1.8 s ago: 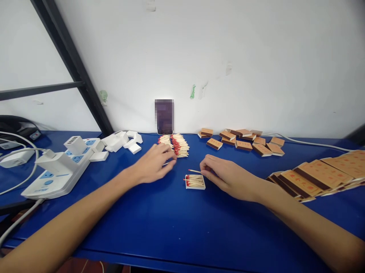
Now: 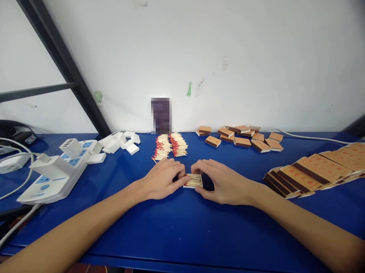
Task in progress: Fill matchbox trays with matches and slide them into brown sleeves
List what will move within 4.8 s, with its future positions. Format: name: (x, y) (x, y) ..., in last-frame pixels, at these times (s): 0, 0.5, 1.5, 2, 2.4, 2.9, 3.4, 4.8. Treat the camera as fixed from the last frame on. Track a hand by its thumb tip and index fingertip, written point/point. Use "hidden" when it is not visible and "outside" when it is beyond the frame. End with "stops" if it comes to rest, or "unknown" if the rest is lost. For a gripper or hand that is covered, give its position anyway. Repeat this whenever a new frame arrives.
white matchbox tray: (193, 180) (193, 180) (194, 180) (194, 180) (193, 179) (192, 179) (191, 179) (189, 173)
red-tipped match: hidden (165, 161) (176, 181) (177, 177) hidden hidden hidden hidden
red-tipped match: hidden hidden hidden hidden hidden (157, 172) (186, 170) hidden
left hand: (191, 178)/(179, 181) (159, 164)/(160, 165) (176, 168)/(174, 170) (171, 176)/(170, 178) (188, 180)/(186, 181) (159, 171)/(153, 173) (187, 170)/(182, 175) (183, 180)/(187, 168)
right hand: (199, 188)/(194, 178) (198, 190)/(193, 177) (197, 187)/(192, 178) (198, 186)/(191, 178) (195, 187)/(189, 174) (196, 187)/(189, 174) (195, 187)/(189, 175) (192, 179)/(185, 172)

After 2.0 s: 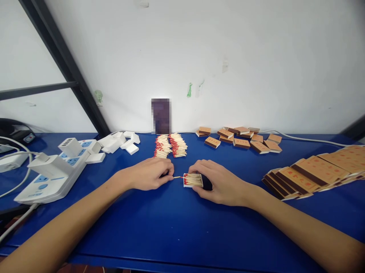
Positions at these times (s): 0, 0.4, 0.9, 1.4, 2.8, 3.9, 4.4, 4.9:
white matchbox tray: (193, 180) (192, 179) (191, 180) (190, 180) (188, 173) stops
brown matchbox sleeve: (212, 143) (212, 143) (212, 143) (212, 143) (212, 143) (210, 142) (206, 154) (203, 173)
red-tipped match: hidden hidden (156, 172) (185, 171) hidden hidden hidden hidden
left hand: (171, 177)/(169, 179) (188, 181)/(185, 182) (158, 171)/(152, 173) (187, 171)/(182, 176) (183, 181)/(186, 169) (183, 179)/(188, 172) stops
right hand: (198, 187)/(190, 179) (195, 188)/(189, 174) (195, 188)/(188, 175) (194, 187)/(189, 175) (192, 180)/(185, 172) (205, 153)/(202, 143) (209, 160)/(207, 157) (206, 179)/(202, 171)

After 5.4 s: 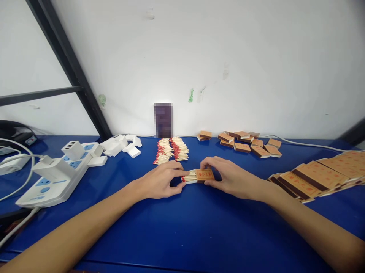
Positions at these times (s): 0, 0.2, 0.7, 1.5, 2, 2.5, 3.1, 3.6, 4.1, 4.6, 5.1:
brown matchbox sleeve: (205, 175) (204, 176) (202, 176) (195, 178) (198, 180) (314, 178) (303, 180) (300, 180) stops
white matchbox tray: hidden hidden hidden hidden hidden hidden hidden hidden (192, 184) (187, 200) (187, 200)
brown matchbox sleeve: (206, 134) (206, 134) (206, 134) (206, 134) (206, 134) (206, 134) (206, 134) (206, 134) (202, 134) (206, 141) (208, 150)
brown matchbox sleeve: (204, 138) (204, 138) (204, 138) (204, 138) (204, 138) (204, 138) (204, 138) (204, 138) (202, 140) (200, 143) (201, 148)
left hand: (184, 184)/(192, 177) (183, 185)/(192, 177) (184, 181)/(191, 179) (188, 184)/(200, 166) (182, 171)/(191, 164) (181, 171)/(188, 169) (136, 142)/(137, 138) (144, 146)/(142, 144) (185, 196)/(195, 197) (159, 153)/(164, 154) (157, 164)/(156, 166)
right hand: (207, 180)/(203, 173) (206, 180)/(203, 174) (202, 183)/(200, 174) (195, 186)/(192, 179) (202, 186)/(192, 179) (318, 192)/(311, 182) (305, 197)/(292, 177) (254, 224)/(234, 208) (201, 136)/(199, 131) (203, 144)/(200, 140) (204, 162)/(200, 156)

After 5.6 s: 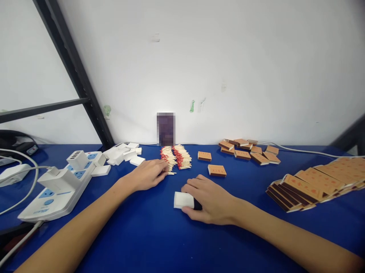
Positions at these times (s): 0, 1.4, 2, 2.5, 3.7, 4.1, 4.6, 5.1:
red-tipped match: hidden (171, 179) (179, 191) hidden hidden hidden hidden hidden
left hand: (166, 172)/(164, 175) (165, 179)/(164, 181) (172, 193)/(171, 195) (163, 184)/(164, 184) (174, 180)/(171, 181) (172, 183)/(172, 182) (166, 184)/(165, 189) (160, 173)/(161, 176)
right hand: (185, 212)/(185, 200) (193, 204)/(194, 203) (188, 201)/(191, 205) (187, 203)/(181, 193) (184, 182)/(186, 184) (187, 182)/(188, 188) (187, 185)/(189, 190) (175, 177)/(175, 179)

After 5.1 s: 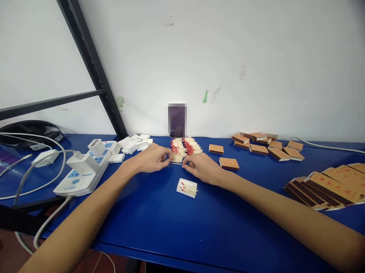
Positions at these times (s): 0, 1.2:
left hand: (170, 162)/(171, 165) (182, 175)/(180, 175)
right hand: (185, 167)/(185, 168) (201, 176)/(204, 180)

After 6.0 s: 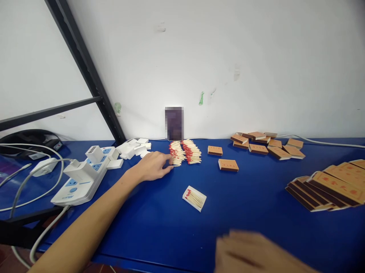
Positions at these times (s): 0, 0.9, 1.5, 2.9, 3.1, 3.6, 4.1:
white matchbox tray: (194, 198) (191, 188) stops
red-tipped match: hidden hidden hidden (196, 174) (192, 182) hidden hidden
red-tipped match: hidden hidden hidden (192, 168) (192, 167) (194, 184) hidden
left hand: (171, 167)/(169, 167) (183, 166)/(183, 167) (175, 165)/(173, 168) (189, 170)/(187, 173) (186, 168)/(183, 171) (189, 185)/(185, 186) (186, 169)/(189, 169)

